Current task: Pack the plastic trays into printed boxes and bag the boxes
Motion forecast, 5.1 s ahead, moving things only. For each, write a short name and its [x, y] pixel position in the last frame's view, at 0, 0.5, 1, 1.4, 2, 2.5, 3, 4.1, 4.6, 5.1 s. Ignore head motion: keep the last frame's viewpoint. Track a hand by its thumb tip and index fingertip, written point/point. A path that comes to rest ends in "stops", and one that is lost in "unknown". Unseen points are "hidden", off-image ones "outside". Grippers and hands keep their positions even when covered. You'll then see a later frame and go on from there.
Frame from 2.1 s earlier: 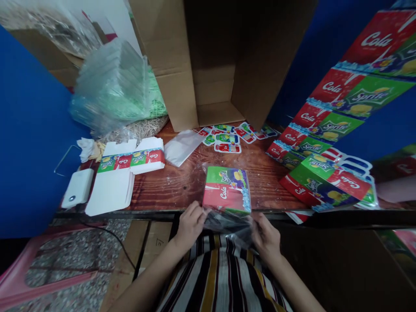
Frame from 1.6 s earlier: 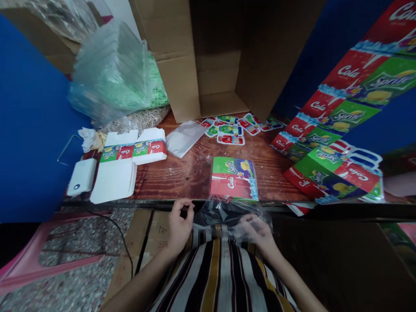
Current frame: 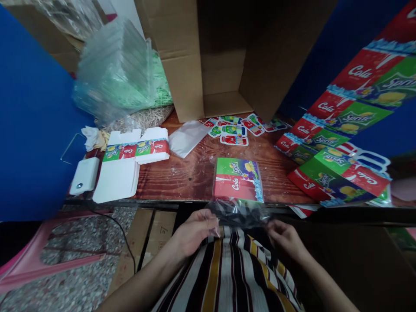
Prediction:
Cola/Sprite printed box in clear bag: [238, 181] [237, 181] [239, 181] [237, 184] [227, 149] [226, 148] [227, 149] [223, 157] [232, 167] [250, 195]
left hand: [219, 221]/[210, 222] [222, 220]/[218, 222] [219, 220]/[213, 220] [217, 214]/[213, 217] [209, 160]/[203, 167] [207, 158]/[205, 164] [212, 157]/[206, 161] [214, 171]/[205, 159] unknown
right hand: [266, 229]/[270, 236] [280, 224]/[267, 213] [262, 225]/[263, 231] [271, 216]/[272, 222] [256, 159]/[258, 166] [250, 149]/[249, 155] [250, 146]/[247, 148] [262, 151]/[252, 162] [253, 163]/[253, 177] [267, 183]/[262, 177]

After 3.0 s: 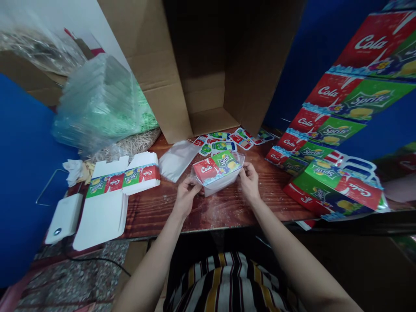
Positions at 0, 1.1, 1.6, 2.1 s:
Cola/Sprite printed box in clear bag: [218, 172] [215, 181] [224, 191] [247, 224]
left hand: [202, 183]/[197, 187] [206, 199]/[197, 185] unknown
right hand: [240, 166]/[238, 167] [253, 172]/[244, 182] [245, 185]/[247, 199] [262, 208]/[257, 199]

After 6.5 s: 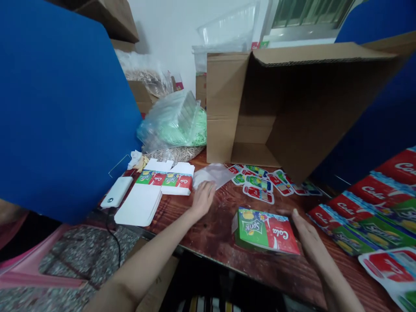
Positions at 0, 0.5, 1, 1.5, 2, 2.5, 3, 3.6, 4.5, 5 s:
clear plastic bag: [213, 177] [213, 171] [216, 169] [287, 164] [268, 169] [254, 184] [296, 241] [285, 269] [237, 299] outside
left hand: [215, 189]/[216, 185] [210, 178]/[210, 179] [215, 162]/[212, 169] [255, 168]/[257, 171] [237, 174]/[239, 177] [232, 180]/[231, 180] [276, 198]/[285, 167] [249, 220]/[248, 231] [278, 287]/[268, 292] [256, 289]/[258, 283]
right hand: [292, 211]/[278, 211] [303, 217]/[292, 216] [313, 210]/[303, 208] [288, 172]/[263, 175] [284, 183]/[284, 179] [273, 179]/[268, 184] [290, 206]/[272, 200] [303, 231]/[289, 227] [270, 289]/[272, 237] [287, 296]/[263, 286]

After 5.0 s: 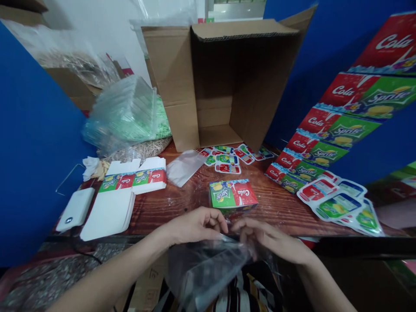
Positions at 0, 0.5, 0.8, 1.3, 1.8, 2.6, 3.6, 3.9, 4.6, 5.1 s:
clear plastic bag: [211, 269] [235, 240] [235, 175] [227, 168] [231, 184] [230, 184] [230, 181] [232, 177] stops
right hand: [248, 235]/[234, 236] [255, 228]/[257, 235] [257, 191]/[255, 192] [245, 179]/[248, 178] [243, 180]/[249, 181] [259, 210]/[263, 203] [255, 211]/[258, 205] [267, 184]/[254, 172] [248, 206]/[239, 198] [255, 195]/[250, 181]

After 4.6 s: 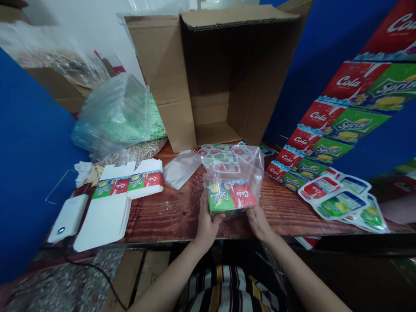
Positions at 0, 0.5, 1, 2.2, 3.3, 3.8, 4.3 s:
Cola/Sprite printed box: [231, 198] [231, 197] [231, 198] [230, 195] [229, 196] [223, 197] [214, 201]
clear plastic bag: [233, 179] [232, 179] [230, 181] [227, 182] [229, 193] [223, 189] [215, 205]
left hand: [222, 214]/[206, 190] [209, 206]/[205, 187] [213, 211]/[206, 189] [219, 224]/[204, 207] [228, 211]/[198, 184] [220, 191]/[212, 185] [198, 189]/[208, 194]
right hand: [249, 208]/[239, 199] [255, 197]/[250, 181] unknown

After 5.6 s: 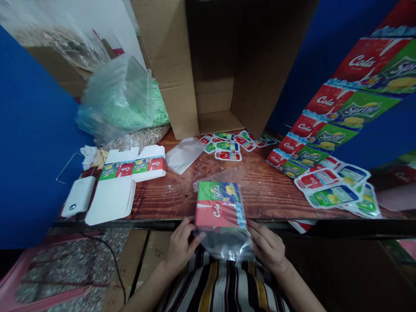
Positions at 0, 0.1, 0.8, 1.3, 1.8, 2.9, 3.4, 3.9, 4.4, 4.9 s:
Cola/Sprite printed box: [220, 206] [220, 206] [218, 203] [220, 204] [223, 199] [231, 203] [232, 200] [237, 206] [235, 204] [236, 194]
clear plastic bag: [222, 218] [222, 218] [222, 217] [222, 215] [227, 211] [233, 227] [235, 222] [242, 231] [238, 229] [237, 218]
left hand: [199, 232]/[198, 227] [206, 231]/[193, 209] [207, 225]/[204, 217] [203, 222]/[191, 213] [205, 224]/[205, 228] [218, 229]/[209, 233] [214, 228]/[217, 231] [218, 239]/[222, 242] [217, 234]/[221, 235] [218, 236]/[215, 240]
right hand: [249, 236]/[243, 228] [249, 231]/[248, 217] [248, 229]/[241, 218] [248, 235]/[246, 226] [254, 217]/[250, 218] [253, 231]/[257, 224] [260, 229]/[253, 225] [265, 241]/[258, 233] [259, 238]/[254, 237] [263, 226]/[263, 225]

